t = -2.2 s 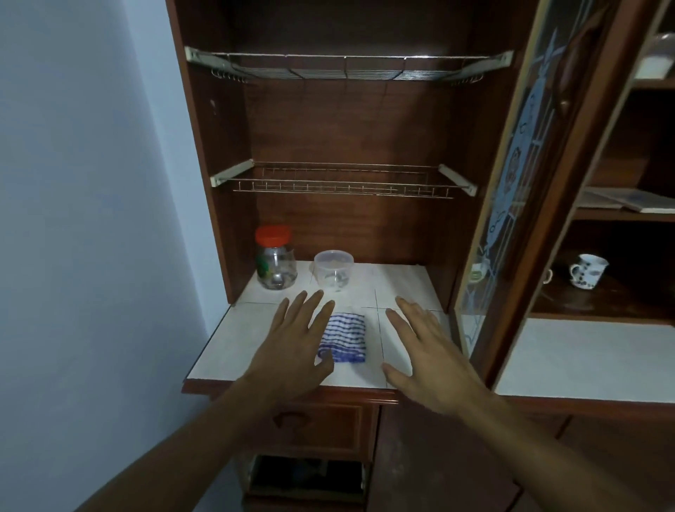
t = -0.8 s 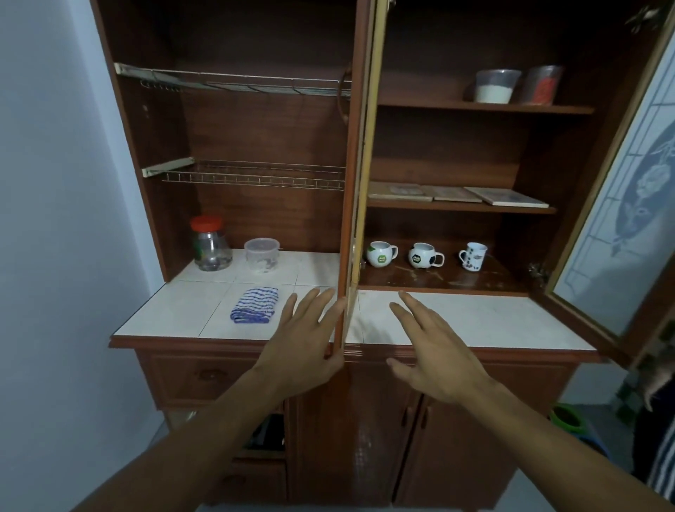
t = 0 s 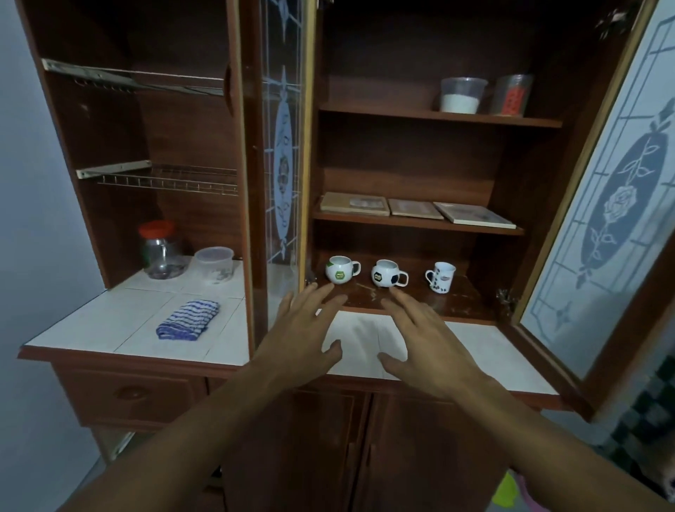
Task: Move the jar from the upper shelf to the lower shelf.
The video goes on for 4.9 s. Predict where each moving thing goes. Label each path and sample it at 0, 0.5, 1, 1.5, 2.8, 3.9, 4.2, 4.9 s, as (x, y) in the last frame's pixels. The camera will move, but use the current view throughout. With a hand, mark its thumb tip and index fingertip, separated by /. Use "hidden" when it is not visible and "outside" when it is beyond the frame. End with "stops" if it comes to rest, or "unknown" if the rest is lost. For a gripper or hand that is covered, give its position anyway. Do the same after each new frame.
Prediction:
left hand: (344, 337)/(345, 289) (383, 309)/(383, 267) (413, 277)/(414, 243) (419, 232)/(419, 199) (470, 91)/(472, 53) (485, 89)/(458, 74) (485, 89)/(458, 88) (485, 87)/(447, 92)
right hand: (375, 351)/(381, 293) (408, 315)/(416, 267) (443, 279)/(446, 239) (445, 238)/(452, 200) (485, 90)/(499, 55) (495, 89)/(520, 68) (491, 88)/(516, 81) (493, 88)/(516, 76)

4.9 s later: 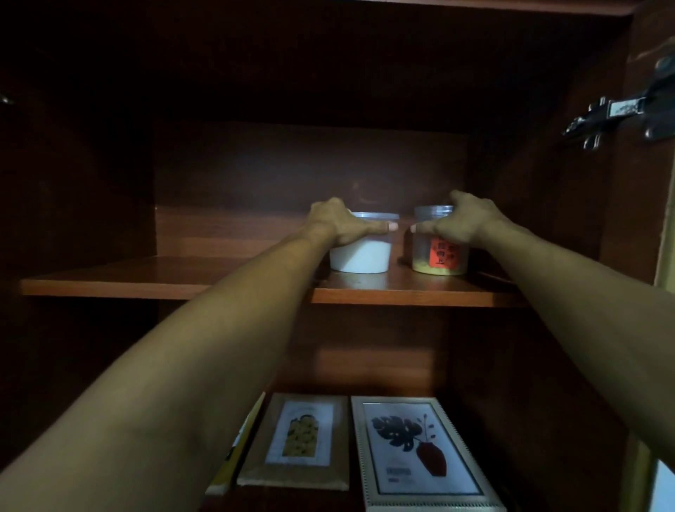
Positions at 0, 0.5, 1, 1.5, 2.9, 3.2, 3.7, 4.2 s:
clear plastic tub of white powder: (363, 244) (363, 244) (351, 229) (331, 209) (118, 385) outside hidden hidden
clear jar with red label: (440, 242) (440, 241) (437, 225) (422, 216) (493, 383) hidden hidden hidden
left hand: (394, 225)/(343, 226) (395, 225)/(344, 220) (386, 206)/(335, 210) (363, 184)/(313, 190) (201, 278)/(170, 241) outside/(70, 364) unknown
right hand: (410, 224)/(444, 202) (410, 224)/(443, 203) (409, 202)/(441, 184) (390, 195)/(424, 173) (400, 290)/(464, 223) outside/(441, 344) unknown

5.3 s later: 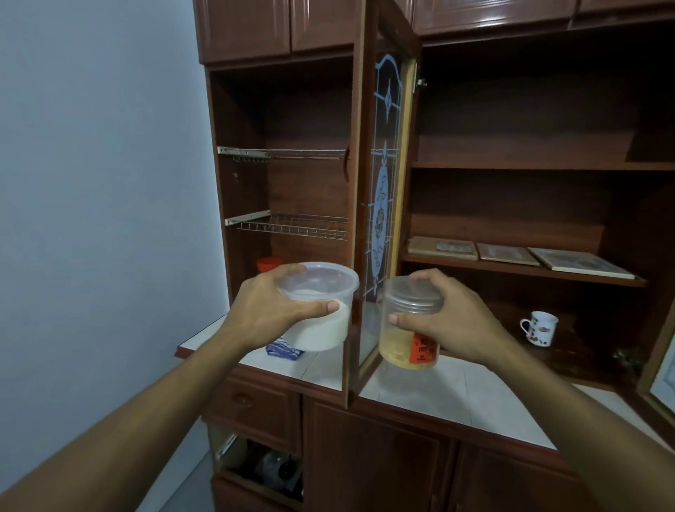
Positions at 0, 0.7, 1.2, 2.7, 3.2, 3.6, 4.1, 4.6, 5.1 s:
clear plastic tub of white powder: (317, 306) (250, 298) (231, 290) (252, 273) (274, 273) (292, 279) (317, 287) (334, 293) (344, 301)
clear jar with red label: (410, 323) (330, 310) (293, 305) (296, 288) (310, 286) (322, 295) (340, 303) (362, 305) (370, 306)
left hand: (334, 301)/(310, 264) (257, 292)/(246, 259) (233, 285)/(230, 254) (250, 268)/(252, 249) (271, 269)/(276, 254) (290, 274)/(294, 261) (319, 287)/(316, 270) (336, 294)/(334, 279) (347, 302)/(341, 286)
right hand: (391, 317)/(404, 277) (312, 305)/(332, 271) (276, 299)/(304, 268) (285, 283)/(312, 262) (301, 281)/(326, 264) (314, 291)/(337, 275) (332, 300)/(352, 289) (353, 299)/(379, 296) (359, 300)/(385, 298)

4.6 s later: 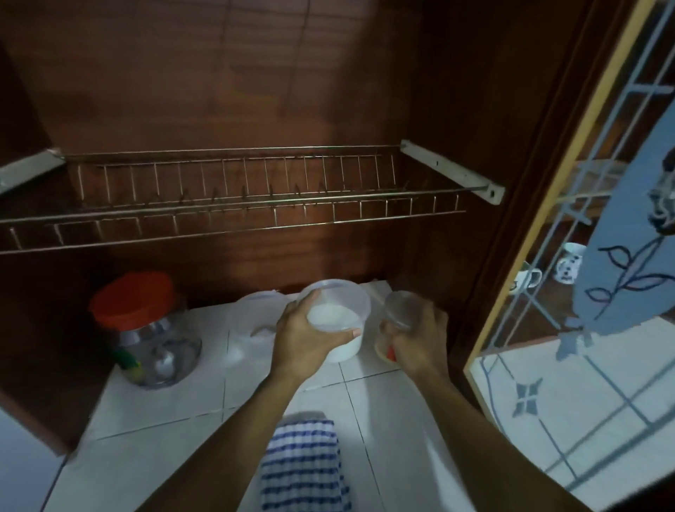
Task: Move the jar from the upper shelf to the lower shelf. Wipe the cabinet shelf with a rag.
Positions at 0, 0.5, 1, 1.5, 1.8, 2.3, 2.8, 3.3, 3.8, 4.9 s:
clear jar with red label: (400, 326) (394, 312) (385, 304) (386, 306) (387, 305) (390, 311) stops
blue and white checked rag: (304, 468) (304, 468) (304, 468) (304, 468) (304, 468) (304, 468) (304, 468) (304, 468) (301, 474) (335, 451)
left hand: (362, 331)/(322, 289) (360, 324)/(320, 290) (359, 326)/(318, 291) (359, 326)/(313, 293) (357, 340)/(307, 296) (341, 354)/(315, 315) (295, 399)/(289, 344) (270, 457)/(256, 396) outside/(242, 452) (256, 499)/(232, 420)
right hand: (380, 321)/(419, 297) (370, 309)/(409, 288) (361, 306)/(399, 281) (363, 310)/(400, 285) (365, 318)/(403, 284) (369, 335)/(403, 289) (337, 381)/(346, 329) (305, 461)/(316, 385) (286, 484)/(338, 431) (324, 461)/(319, 433)

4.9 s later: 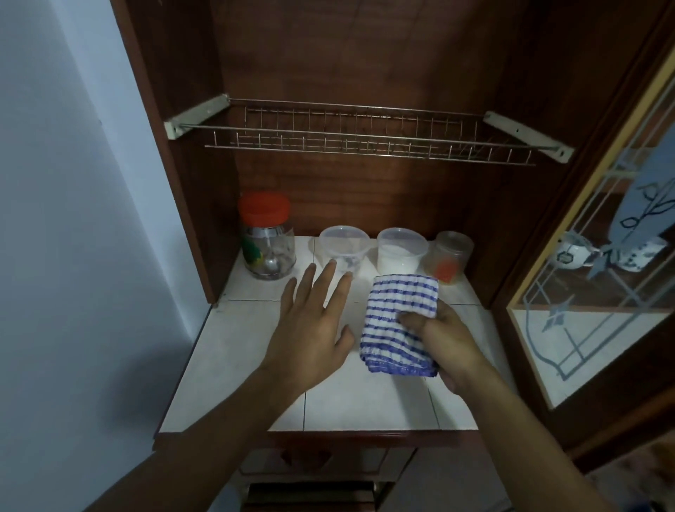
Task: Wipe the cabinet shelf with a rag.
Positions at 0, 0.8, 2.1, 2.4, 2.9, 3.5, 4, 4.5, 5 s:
blue and white checked rag: (400, 324) (461, 365) outside outside outside outside outside outside outside
left hand: (349, 330)/(341, 278) (430, 397)/(408, 333) outside outside outside outside outside outside outside
right hand: (396, 316)/(395, 301) (506, 386)/(500, 367) outside outside outside outside outside outside outside

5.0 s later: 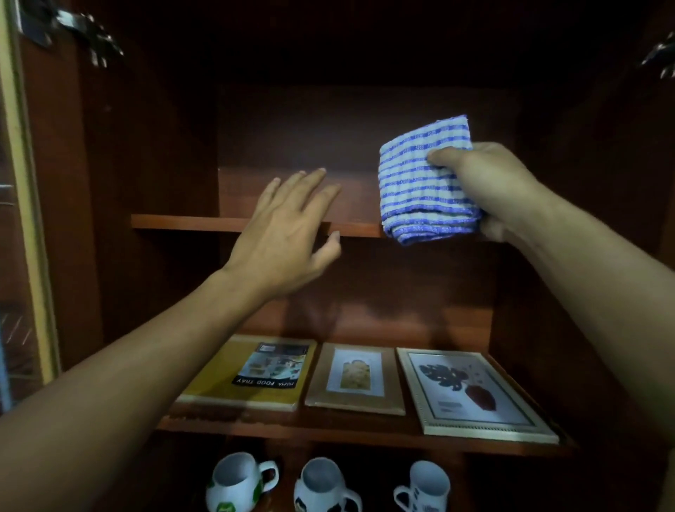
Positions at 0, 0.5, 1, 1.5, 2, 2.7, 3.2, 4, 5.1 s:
blue and white checked rag: (428, 181) (434, 162) (494, 173) (409, 206) (396, 206) (399, 205) (517, 191) (475, 206) (255, 199)
left hand: (336, 236)/(327, 192) (343, 228)/(329, 210) (345, 227)/(322, 228) (306, 218)/(292, 215) (289, 229)/(277, 222) (296, 227)/(283, 224) (316, 226)/(301, 228) (291, 236)/(284, 223) (213, 265)/(211, 223)
right hand: (425, 159)/(418, 163) (429, 144)/(426, 148) (485, 153)/(497, 145) (400, 202)/(408, 205) (384, 204)/(387, 207) (383, 203)/(389, 207) (492, 174)/(504, 180) (458, 195)/(470, 201) (245, 195)/(247, 202)

